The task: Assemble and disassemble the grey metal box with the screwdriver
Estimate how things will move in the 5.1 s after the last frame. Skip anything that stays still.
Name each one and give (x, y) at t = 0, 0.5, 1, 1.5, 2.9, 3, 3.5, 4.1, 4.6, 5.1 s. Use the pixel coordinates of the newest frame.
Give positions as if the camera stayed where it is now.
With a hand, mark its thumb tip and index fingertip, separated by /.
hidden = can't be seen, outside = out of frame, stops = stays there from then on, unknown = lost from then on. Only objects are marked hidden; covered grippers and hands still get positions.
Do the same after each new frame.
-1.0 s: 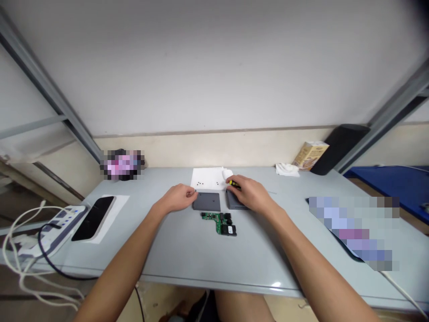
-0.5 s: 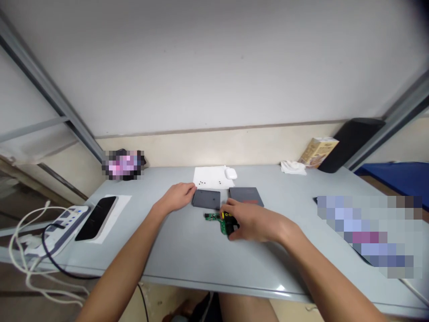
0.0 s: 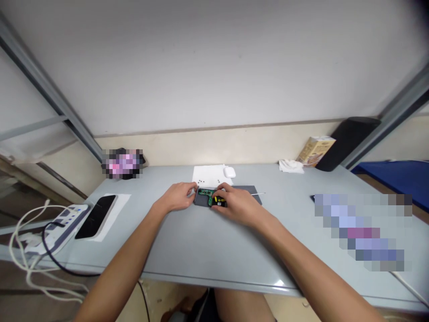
black and yellow screwdriver: (220, 200) (221, 198) (223, 199) (225, 200) (241, 173) (242, 171) (235, 175) (243, 174) (243, 177) (241, 178)
left hand: (194, 195)/(196, 195) (194, 193)/(199, 190) (194, 192)/(198, 193) (195, 191)/(198, 193) (191, 194)/(194, 195) (191, 189)/(194, 190) (218, 209)/(223, 193) (216, 210)/(218, 199) (216, 210)/(212, 201) (217, 211)/(212, 200)

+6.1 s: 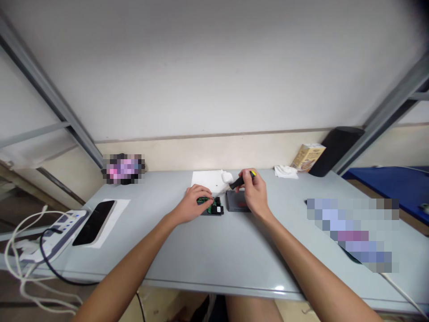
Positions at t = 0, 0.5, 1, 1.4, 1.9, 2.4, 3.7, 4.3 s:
black and yellow screwdriver: (238, 182) (238, 183) (231, 185) (229, 186) (222, 186) (214, 185) (225, 185) (230, 184)
left hand: (213, 201)/(212, 203) (212, 201)/(211, 203) (217, 212)/(218, 197) (216, 216)/(220, 198) (216, 214)/(217, 205) (216, 214)/(217, 206) stops
right hand: (244, 169)/(241, 177) (243, 170)/(240, 177) (232, 176)/(231, 174) (229, 179)/(227, 176) (222, 186)/(215, 175) (214, 185)/(204, 180) (219, 178)/(223, 177) (240, 164)/(228, 172)

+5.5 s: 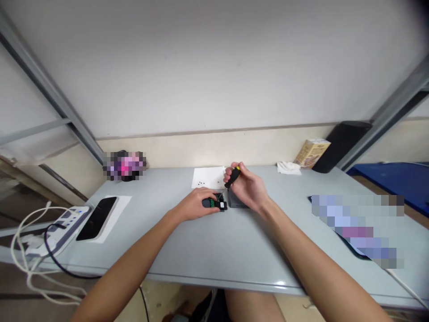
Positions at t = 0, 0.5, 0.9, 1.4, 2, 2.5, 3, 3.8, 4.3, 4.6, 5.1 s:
black and yellow screwdriver: (232, 179) (231, 179) (236, 178) (235, 178) (231, 179) (229, 180) (232, 179) (239, 174) (238, 172) (237, 172) (228, 173)
left hand: (220, 211)/(218, 204) (220, 211)/(219, 204) (220, 211)/(219, 204) (220, 211)/(218, 204) (220, 211)/(218, 205) (220, 211)/(218, 205) (220, 211)/(219, 204) (221, 210)/(220, 204) (218, 206)/(219, 204) (209, 188)/(211, 193) (206, 188)/(206, 186)
right hand: (240, 162)/(234, 167) (239, 162)/(231, 164) (244, 159)/(232, 165) (241, 161)/(236, 171) (234, 165)/(228, 168) (227, 169)/(231, 172) (230, 167)/(233, 174) (246, 161)/(245, 169) (243, 162)/(242, 166) (244, 162)/(242, 166) (237, 163)/(234, 167)

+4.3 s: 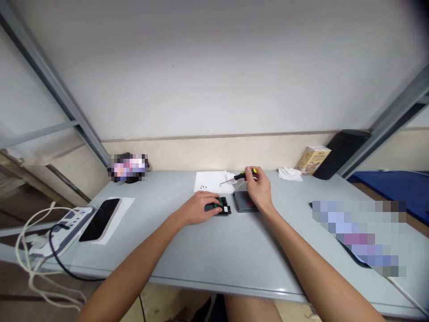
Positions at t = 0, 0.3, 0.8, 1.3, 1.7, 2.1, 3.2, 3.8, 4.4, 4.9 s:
black and yellow screwdriver: (240, 176) (239, 177) (231, 178) (230, 178) (230, 178) (229, 179) (220, 186) (219, 186) (219, 186) (213, 183)
left hand: (221, 210)/(221, 208) (212, 192)/(214, 197) (208, 191)/(208, 190) (207, 189)/(209, 191) (207, 189)/(209, 190) (208, 190)/(209, 182) (203, 198)/(204, 205) stops
right hand: (246, 167)/(244, 171) (246, 167)/(244, 171) (240, 168)/(237, 172) (239, 168)/(236, 173) (240, 168)/(236, 172) (238, 169)/(235, 171) (221, 182)/(218, 179) (219, 179)/(220, 180) (219, 179)/(220, 180) (208, 174)/(209, 176)

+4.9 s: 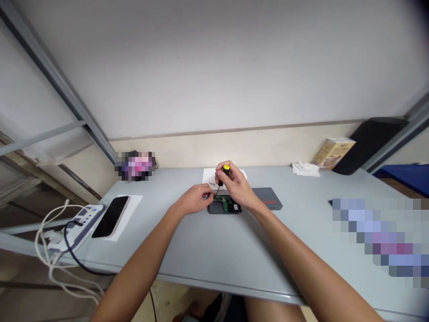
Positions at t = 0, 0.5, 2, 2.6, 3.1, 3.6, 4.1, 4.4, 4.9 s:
black and yellow screwdriver: (221, 180) (226, 179) (225, 183) (225, 179) (232, 184) (268, 184) (268, 198) (258, 203) (250, 182)
grey metal box cover: (263, 199) (263, 199) (263, 199) (263, 199) (263, 199) (262, 199) (252, 199) (242, 202) (234, 203)
left hand: (211, 197)/(214, 202) (211, 197)/(216, 198) (211, 196)/(215, 199) (211, 196)/(216, 199) (210, 196)/(217, 197) (217, 208)/(218, 190) (221, 216)/(225, 193) (222, 216)/(225, 194) (227, 219)/(231, 198)
right hand: (216, 170)/(217, 172) (231, 163)/(220, 166) (223, 173)/(222, 178) (228, 168)/(224, 168) (224, 174)/(236, 177) (253, 188)/(254, 182) (256, 203)/(248, 195) (247, 211)/(239, 203) (239, 179)/(239, 185)

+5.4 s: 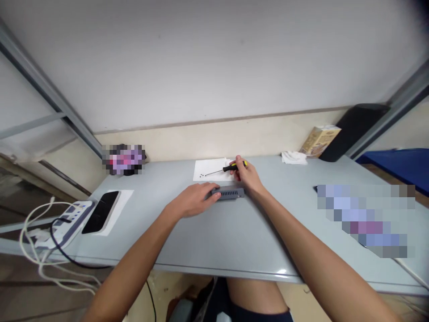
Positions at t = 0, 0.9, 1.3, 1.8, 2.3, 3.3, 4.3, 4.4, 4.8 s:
black and yellow screwdriver: (228, 168) (234, 169) (234, 171) (234, 170) (234, 171) (234, 171) (235, 171) (235, 171) (246, 165)
grey metal box cover: (226, 191) (221, 183) stops
left hand: (219, 195)/(221, 191) (203, 174)/(208, 178) (207, 178)/(213, 179) (207, 181)/(211, 180) (208, 182)/(211, 185) (208, 187)/(210, 187) (209, 187)/(210, 187) (209, 188)/(210, 188) (208, 188)/(209, 191)
right hand: (236, 155)/(230, 165) (250, 148)/(241, 164) (245, 149)/(238, 165) (243, 153)/(238, 166) (241, 155)/(239, 166) (242, 156)/(240, 166) (242, 155)/(240, 166) (242, 155)/(240, 166) (258, 149)/(253, 161)

